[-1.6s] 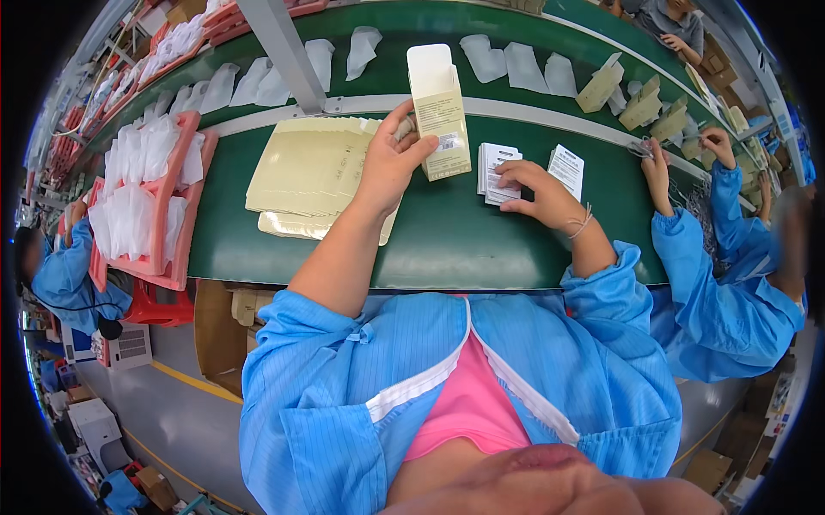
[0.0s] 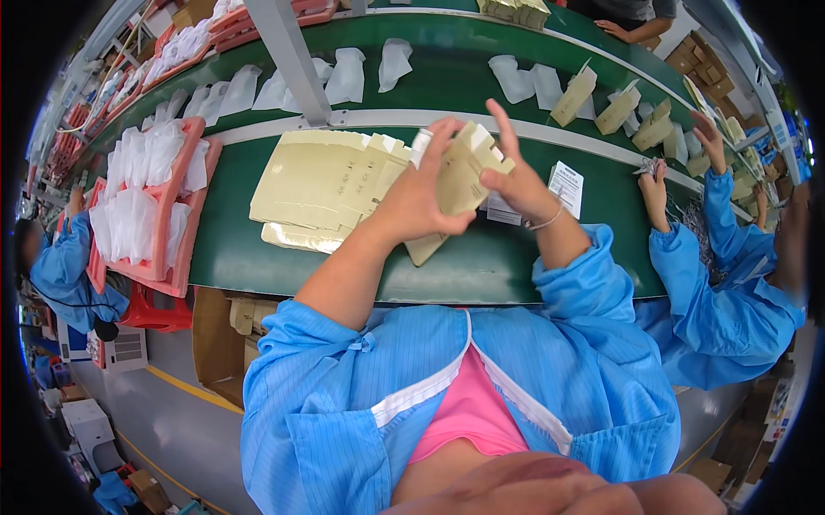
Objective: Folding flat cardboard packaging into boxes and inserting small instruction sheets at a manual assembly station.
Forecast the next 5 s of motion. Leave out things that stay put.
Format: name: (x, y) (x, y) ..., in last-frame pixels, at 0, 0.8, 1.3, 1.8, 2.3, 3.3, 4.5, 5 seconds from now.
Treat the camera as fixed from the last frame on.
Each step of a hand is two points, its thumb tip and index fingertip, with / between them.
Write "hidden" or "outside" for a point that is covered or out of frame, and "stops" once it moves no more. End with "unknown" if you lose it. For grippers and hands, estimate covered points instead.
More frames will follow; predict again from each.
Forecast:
cream cardboard box: (454, 187) (458, 185) (462, 182) (445, 130) (473, 153) (548, 93) (581, 106) (581, 106)
cream cardboard box: hidden hidden hidden hidden (373, 195) (411, 195) (464, 185) (467, 192)
white instruction sheet: hidden hidden (493, 210) (496, 188) (549, 154) hidden hidden hidden
left hand: (457, 205)/(439, 120) (466, 212)/(455, 150) (470, 212)/(448, 139) (451, 171)/(420, 118) (459, 192)/(450, 139) (421, 206)/(426, 149) (453, 197)/(440, 171) (464, 208)/(442, 167)
right hand: (478, 170)/(490, 107) (497, 162)/(481, 114) (473, 186)/(465, 143) (490, 220)/(485, 189) (555, 164)/(551, 154) (546, 96)/(560, 74) (462, 180)/(456, 136) (467, 194)/(448, 167)

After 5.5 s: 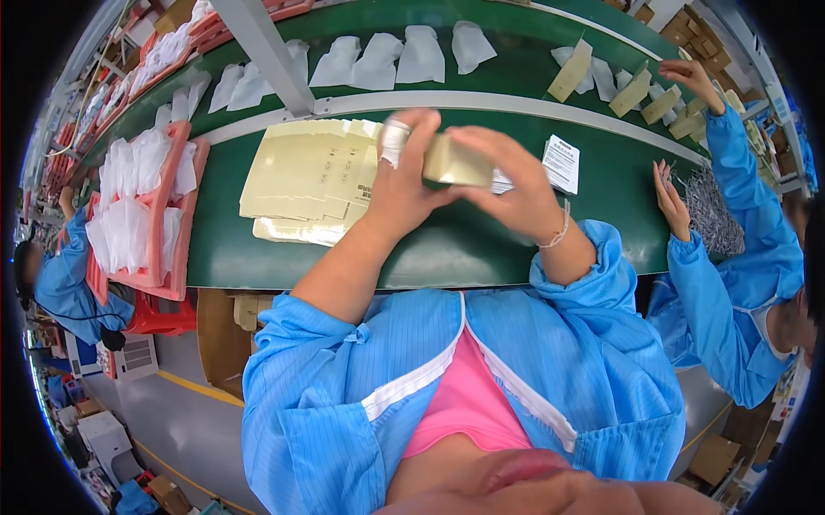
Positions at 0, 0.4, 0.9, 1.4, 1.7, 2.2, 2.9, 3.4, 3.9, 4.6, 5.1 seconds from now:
cream cardboard box: (630, 94) (630, 94) (630, 94) (630, 94) (630, 94) (630, 94) (630, 94) (630, 94) (630, 94) (703, 115) (676, 117)
cream cardboard box: (570, 72) (570, 72) (570, 72) (570, 72) (570, 72) (601, 83) (612, 65) (602, 71) (651, 94) stops
cream cardboard box: (458, 161) (412, 119) (425, 113) (461, 140) (447, 134) (462, 130) (458, 134) (454, 137) (439, 180) (439, 188) (444, 193)
white instruction sheet: (501, 179) (501, 179) (497, 163) (517, 118) hidden hidden hidden hidden hidden hidden hidden
left hand: (463, 174)/(429, 109) (424, 135)/(388, 101) (428, 136)/(404, 100) (456, 171)/(443, 122) (460, 174)/(445, 121) (456, 170)/(439, 120) (447, 173)/(428, 127) (441, 174)/(421, 128) (433, 220)/(401, 169) (439, 225)/(407, 180) (443, 231)/(411, 185)
right hand: (471, 179)/(464, 133) (489, 205)/(478, 176) (503, 189)/(502, 177) (547, 115)/(540, 106) (485, 138)/(472, 122) (609, 85)/(616, 78) (608, 86)/(609, 81) (585, 73)/(594, 68) (666, 111)/(675, 108) (682, 119)/(685, 117) (671, 114)/(676, 111)

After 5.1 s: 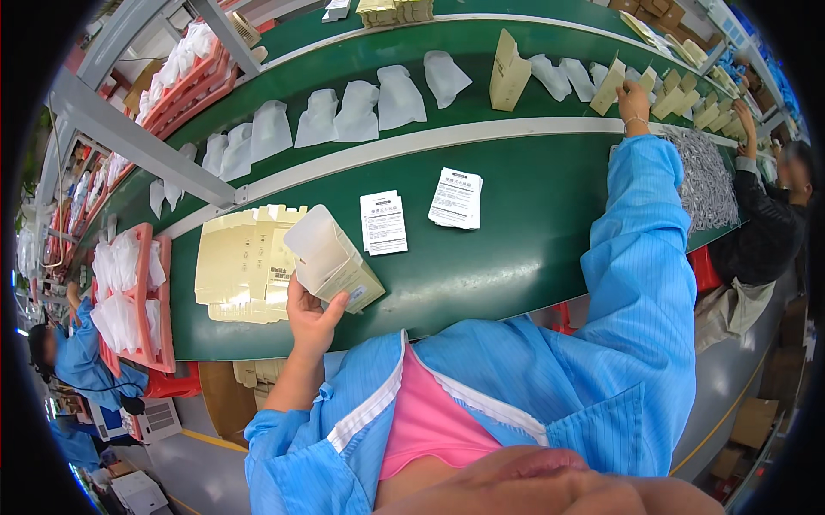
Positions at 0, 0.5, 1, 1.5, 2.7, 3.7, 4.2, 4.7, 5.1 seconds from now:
cream cardboard box: (335, 261) (368, 251) (398, 249) (447, 245) (451, 250) stops
grey wrist strap: hidden (620, 156) (632, 140) (628, 67) hidden hidden hidden hidden hidden
grey wrist strap: hidden hidden hidden hidden (563, 43) (519, 167) stops
left hand: (345, 296)/(312, 257) (372, 290)/(342, 244) (400, 290)/(375, 235) (443, 285)/(430, 228) (443, 289)/(433, 234) unknown
right hand: (617, 84)/(623, 79) (618, 147)/(617, 131) (649, 105)/(647, 101) (626, 43)/(623, 36) (599, 1)/outside (548, 97)/(541, 90) (606, 27)/(602, 20) (587, 52)/(574, 40) (601, 57)/(591, 42)

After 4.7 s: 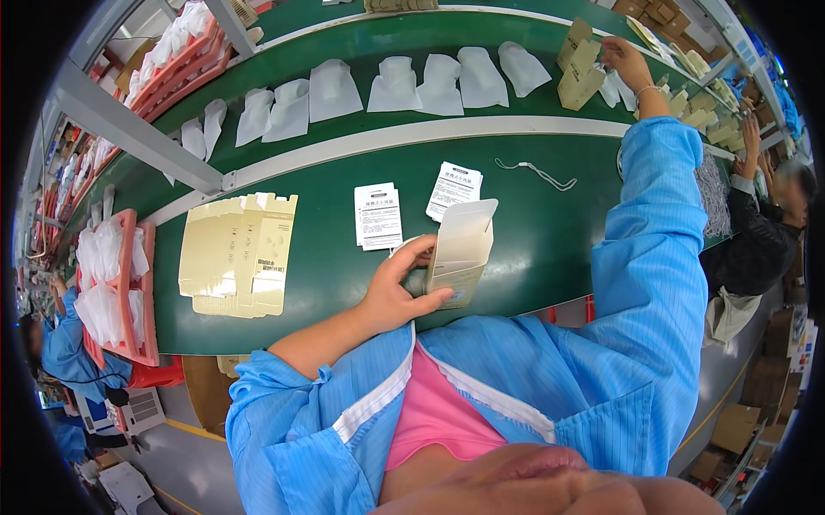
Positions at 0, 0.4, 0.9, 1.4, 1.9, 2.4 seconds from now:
right hand: (611, 54)/(599, 39) (624, 60)/(615, 43) (589, 102)/(593, 91) (622, 77)/(624, 77) (612, 68)/(611, 66) (609, 80)/(607, 74)

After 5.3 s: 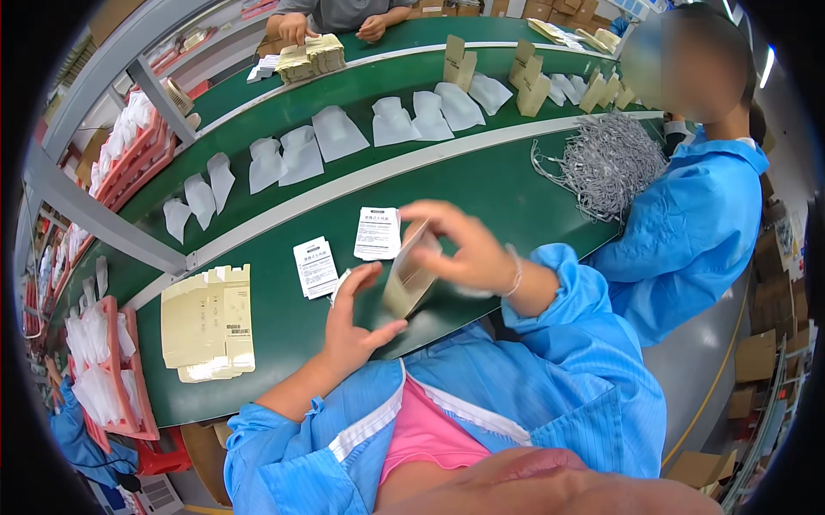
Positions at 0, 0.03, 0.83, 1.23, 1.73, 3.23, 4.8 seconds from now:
cream cardboard box: (412, 270) (421, 260) (470, 170) stops
cream cardboard box: (522, 63) (522, 63) (522, 63) (513, 65) (483, 40) (533, 116) (533, 116)
grey wrist strap: hidden hidden hidden hidden hidden (522, 156) (495, 174)
left hand: (398, 320)/(374, 273) (398, 316)/(374, 269) (394, 329)/(406, 321) (393, 329)/(400, 315) (391, 326)/(399, 314) (396, 300)/(403, 298) (410, 306)/(417, 302)
right hand: (419, 255)/(408, 203) (425, 240)/(417, 190) (570, 56)/(575, 52) (532, 42)/(537, 36) (523, 18)/(524, 14) (526, 166)/(531, 164) (503, 153)/(502, 137)

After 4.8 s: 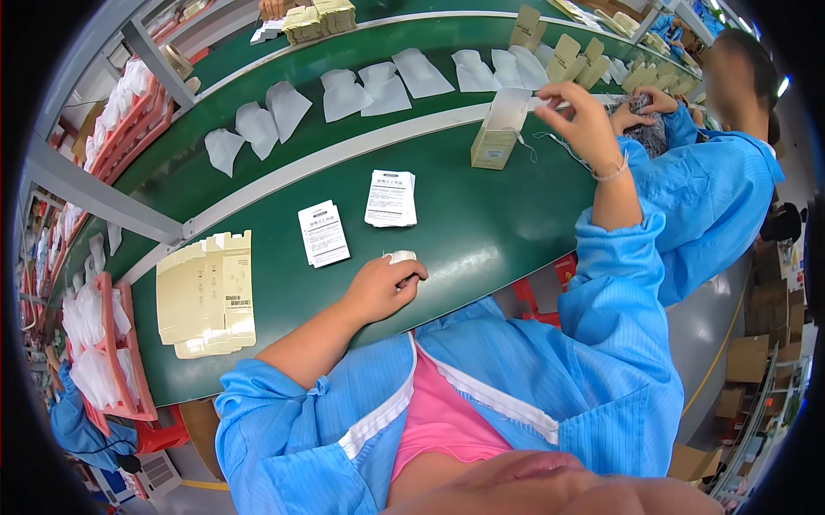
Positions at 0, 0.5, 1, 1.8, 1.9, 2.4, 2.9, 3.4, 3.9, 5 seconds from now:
cream cardboard box: (499, 131) (499, 131) (499, 131) (503, 139) (503, 137) (525, 134) (542, 136) (542, 136) (542, 92) (529, 80)
grey wrist strap: (528, 136) (518, 126) (502, 120) hidden hidden hidden hidden hidden hidden hidden
left hand: (415, 281)/(422, 277) (417, 282)/(424, 277) (418, 285)/(425, 280) (419, 289)/(426, 284) (419, 289)/(426, 285) (421, 292)/(428, 288) (422, 296)/(428, 293) (423, 299)/(430, 296) (423, 300)/(431, 296) (435, 292)/(441, 288)
right hand: (540, 113)/(540, 95) (533, 122)/(533, 112) (511, 117)/(505, 108) (502, 152)/(496, 136) (499, 150)/(496, 135) (525, 140)/(538, 136) (599, 95)/(606, 86) (572, 115)/(588, 84) (528, 103)/(549, 80) (515, 147)/(535, 124)

